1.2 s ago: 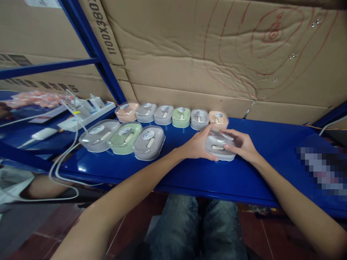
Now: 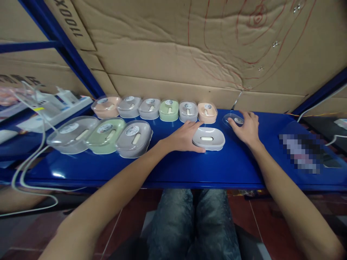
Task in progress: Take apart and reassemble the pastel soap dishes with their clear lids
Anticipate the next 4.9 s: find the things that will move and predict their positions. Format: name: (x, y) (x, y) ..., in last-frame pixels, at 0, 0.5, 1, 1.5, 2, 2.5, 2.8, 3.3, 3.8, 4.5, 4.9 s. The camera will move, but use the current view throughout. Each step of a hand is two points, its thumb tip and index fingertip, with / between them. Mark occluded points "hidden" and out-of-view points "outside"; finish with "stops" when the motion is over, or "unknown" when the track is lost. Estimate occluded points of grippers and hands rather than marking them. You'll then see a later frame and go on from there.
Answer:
clear soap dish lid with sticker: (233, 120) (242, 121) stops
grey slotted soap dish shell: (208, 139) (207, 137) (206, 135) (207, 132) (219, 118) (221, 118) (219, 119) (207, 123) (209, 131) (208, 134) (207, 135)
left hand: (205, 153)/(206, 124) (204, 150)/(206, 123) (201, 148)/(206, 124) (203, 149)/(201, 115) (201, 149)/(201, 114) (200, 151)/(203, 117) (201, 150)/(203, 116) (203, 150)/(200, 114) (203, 149)/(200, 114) (203, 149)/(201, 117) (202, 149)/(206, 126)
right hand: (228, 119)/(236, 112) (204, 148)/(203, 130) (204, 147)/(202, 130) (206, 137)/(205, 126) (229, 110)/(216, 114) (232, 109)/(216, 113) (227, 112)/(216, 117) (214, 125)/(211, 124) (208, 135)/(207, 128) (204, 143)/(204, 131) (205, 146)/(203, 132)

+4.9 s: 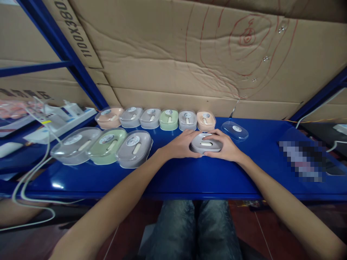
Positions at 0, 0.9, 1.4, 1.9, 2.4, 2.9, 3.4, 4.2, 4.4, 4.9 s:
clear soap dish lid with sticker: (235, 130) (235, 130) (235, 130) (232, 128) (225, 124) (210, 138) (210, 139) stops
left hand: (201, 157)/(205, 134) (202, 158)/(204, 134) (203, 156)/(205, 135) (203, 156)/(204, 132) (204, 154)/(204, 128) (206, 155)/(202, 125) (205, 154)/(204, 126) (205, 154)/(204, 133) stops
right hand: (204, 155)/(202, 140) (209, 142)/(205, 134) (213, 137)/(211, 127) (226, 134)/(233, 122) (226, 130)/(225, 117) (210, 148)/(207, 132) (208, 151)/(204, 134) (209, 153)/(203, 138) (209, 155)/(202, 139) (208, 155)/(200, 141)

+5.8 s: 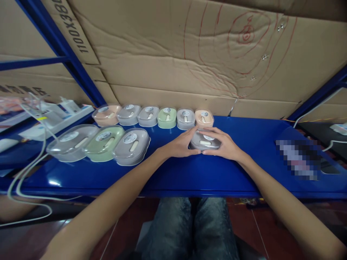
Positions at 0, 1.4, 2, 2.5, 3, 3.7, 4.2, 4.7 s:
clear soap dish lid with sticker: (205, 139) (197, 139) (205, 144) (251, 145) (259, 128) (270, 127) (272, 124) (274, 122)
grey slotted soap dish shell: (205, 143) (196, 143) (204, 149) (249, 150) (258, 132) (269, 130) (272, 127) (274, 125)
grey soap dish with clear lid: (73, 142) (72, 140) (102, 150) (174, 146) (201, 138) (219, 144) (233, 136) (228, 122)
green soap dish with clear lid: (104, 143) (105, 144) (143, 147) (203, 144) (227, 137) (247, 144) (257, 134) (247, 122)
grey soap dish with clear lid: (132, 147) (132, 147) (168, 152) (227, 146) (237, 129) (247, 128) (254, 125) (260, 123)
left hand: (202, 153)/(201, 125) (108, 145)/(109, 128) (156, 157)/(148, 136) (222, 153)/(208, 132) (248, 147)/(230, 124) (259, 177)/(252, 147) (276, 161)/(264, 137) (254, 140)/(252, 123)
right hand: (202, 152)/(198, 132) (198, 147)/(197, 131) (206, 151)/(209, 135) (229, 156)/(246, 136) (244, 138)/(253, 124) (252, 134)/(251, 124) unknown

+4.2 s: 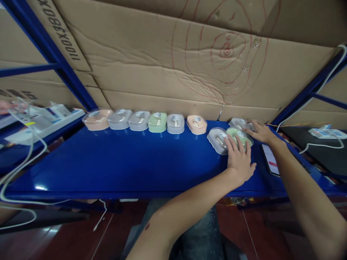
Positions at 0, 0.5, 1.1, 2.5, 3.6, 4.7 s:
grey soap dish with clear lid: (219, 140) (214, 127) (213, 122) stops
green soap dish with clear lid: (240, 139) (232, 127) (233, 126) (229, 127) stops
clear lid of peach soap dish: (197, 122) (197, 122) (197, 122) (195, 131) (183, 145) (199, 137)
peach slotted soap dish shell: (197, 126) (197, 126) (197, 126) (195, 134) (184, 150) (179, 152)
left hand: (257, 163)/(247, 141) (239, 143)/(237, 127) (230, 137)/(229, 123) (181, 137)/(182, 124) (180, 161)/(183, 129) (174, 165)/(182, 146)

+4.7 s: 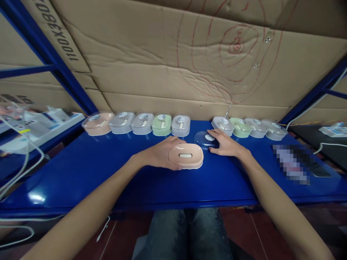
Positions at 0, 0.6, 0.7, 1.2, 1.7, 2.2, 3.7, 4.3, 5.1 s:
peach slotted soap dish shell: (185, 156) (186, 155) (186, 155) (186, 154) (187, 152) (205, 130) (184, 153) stops
cream base of peach soap dish: hidden hidden hidden hidden (189, 166) (186, 157) (180, 165) hidden hidden
left hand: (183, 171)/(190, 150) (184, 173)/(189, 141) (184, 172)/(191, 142) (183, 169)/(191, 146) (184, 171)/(185, 135) (182, 171)/(183, 132) (176, 170)/(181, 135) (180, 172)/(186, 146) (180, 169)/(185, 145)
right hand: (209, 150)/(205, 131) (192, 161)/(188, 135) (186, 170)/(181, 142) (184, 169)/(179, 145) (185, 161)/(183, 143) (217, 124)/(202, 123) (184, 165)/(181, 149) (182, 170)/(179, 148) (183, 168)/(177, 146)

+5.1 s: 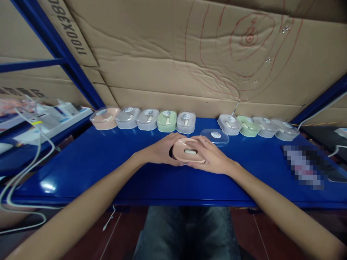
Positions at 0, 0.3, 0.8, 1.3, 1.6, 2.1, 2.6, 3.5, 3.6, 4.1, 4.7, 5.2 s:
clear lid of peach soap dish: (215, 136) (215, 136) (210, 136) (210, 132) (206, 130) (198, 135) (194, 146) (193, 147) (193, 147) (194, 147) (193, 145) (207, 137)
peach slotted soap dish shell: (189, 151) (189, 151) (188, 150) (188, 150) (192, 150) (193, 150) (193, 151) (193, 151) (192, 150) (194, 151) (193, 149) (206, 140)
left hand: (185, 167)/(190, 142) (186, 168)/(192, 143) (184, 165)/(188, 143) (183, 165)/(187, 141) (187, 165)/(190, 138) (191, 164)/(189, 128) (191, 165)/(190, 131) (193, 165)/(193, 134) (193, 165)/(193, 135) (192, 166)/(194, 136) (188, 162)/(190, 133) (188, 153)/(188, 132)
right hand: (188, 166)/(183, 143) (187, 166)/(183, 144) (208, 144)/(206, 129) (208, 137)/(206, 125) (208, 130)/(202, 124) (198, 142)/(195, 131) (189, 159)/(188, 139) (189, 162)/(186, 141) (188, 162)/(186, 141) (190, 160)/(188, 139) (194, 163)/(189, 136) (201, 151)/(209, 136)

